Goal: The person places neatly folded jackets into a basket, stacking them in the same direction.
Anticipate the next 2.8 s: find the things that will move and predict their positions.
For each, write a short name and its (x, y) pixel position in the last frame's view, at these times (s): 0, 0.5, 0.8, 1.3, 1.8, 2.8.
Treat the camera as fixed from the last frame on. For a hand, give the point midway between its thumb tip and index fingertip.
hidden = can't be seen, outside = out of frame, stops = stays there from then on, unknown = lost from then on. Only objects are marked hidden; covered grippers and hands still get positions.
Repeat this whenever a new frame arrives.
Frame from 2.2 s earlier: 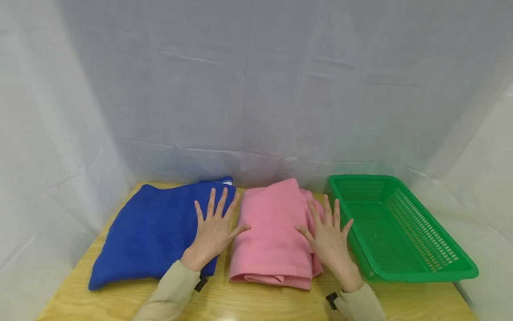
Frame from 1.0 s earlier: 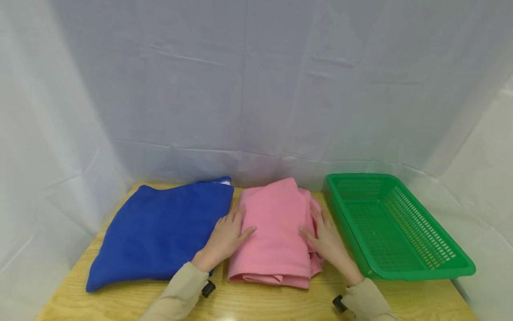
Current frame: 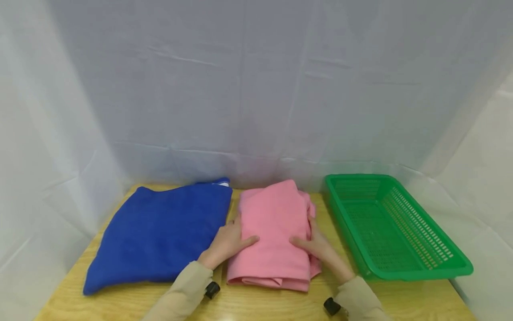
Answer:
left hand: (243, 220) (246, 221) (246, 221) (248, 222) (246, 226) (253, 212)
right hand: (292, 222) (289, 222) (288, 223) (284, 227) (290, 227) (295, 212)

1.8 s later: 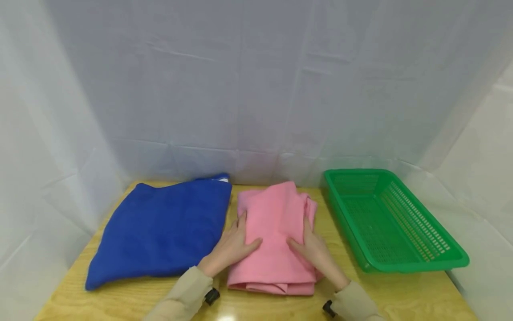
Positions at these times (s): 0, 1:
folded pink jacket: (274, 238) (281, 224)
left hand: (246, 222) (253, 207)
right hand: (289, 222) (294, 207)

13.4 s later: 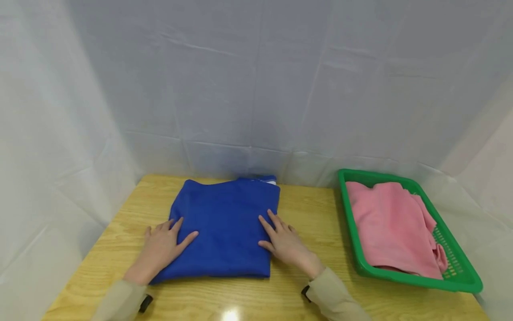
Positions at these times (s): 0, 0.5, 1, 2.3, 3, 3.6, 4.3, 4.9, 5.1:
folded blue jacket: (224, 229) (232, 230) (240, 231) (256, 234) (256, 235) (255, 235) (259, 237) stops
right hand: (253, 226) (261, 227) (271, 228) unknown

